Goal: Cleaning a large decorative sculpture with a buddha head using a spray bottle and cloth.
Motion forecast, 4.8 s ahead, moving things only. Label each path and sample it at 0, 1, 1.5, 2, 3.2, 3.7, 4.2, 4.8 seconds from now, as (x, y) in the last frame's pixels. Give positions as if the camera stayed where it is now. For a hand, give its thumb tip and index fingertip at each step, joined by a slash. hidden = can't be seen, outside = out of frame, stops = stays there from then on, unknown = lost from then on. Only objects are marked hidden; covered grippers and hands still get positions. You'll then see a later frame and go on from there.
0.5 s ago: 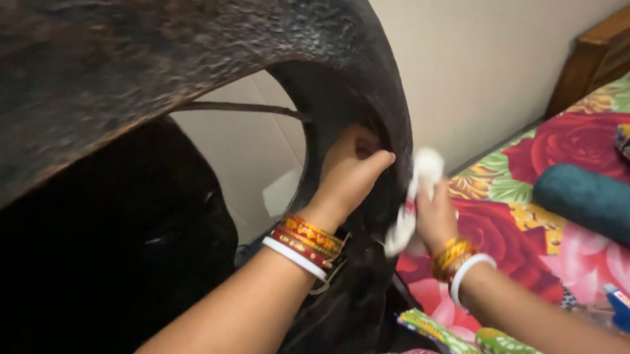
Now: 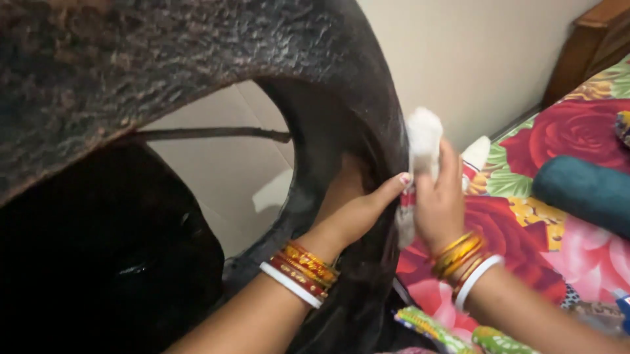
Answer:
white cloth with red stripe: (420, 167) (271, 314) (140, 231) (231, 300) (190, 262) (204, 275) (116, 277) (129, 337)
left hand: (403, 177)/(378, 155) (170, 322)/(173, 307) outside outside outside outside outside outside
right hand: (422, 172)/(435, 141) (259, 287)/(263, 248) (98, 260)/(64, 237) (220, 326)/(198, 327) (203, 266)/(193, 227) (218, 289)/(193, 251) (131, 304)/(68, 300) (109, 330)/(99, 280)

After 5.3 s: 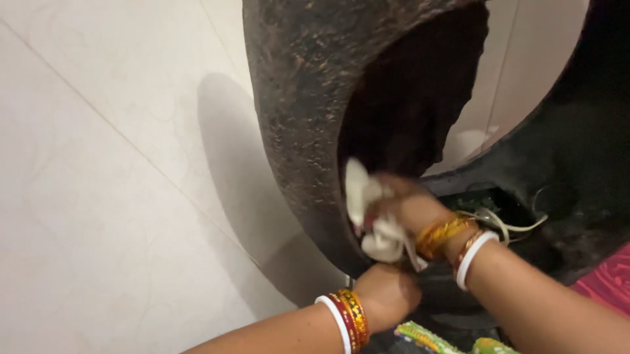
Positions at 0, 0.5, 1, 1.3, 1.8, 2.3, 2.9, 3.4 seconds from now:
white cloth with red stripe: (372, 216) (487, 261) (559, 220) outside (546, 171) (548, 168) outside (599, 159)
left hand: (409, 303)/(404, 301) (422, 266)/(420, 262) (557, 177)/(558, 171) outside/(605, 87) (583, 131)/(559, 123) (568, 153)/(555, 137) outside (605, 176)/(615, 156)
right hand: (382, 220)/(371, 202) (500, 246)/(487, 240) outside outside outside outside outside outside

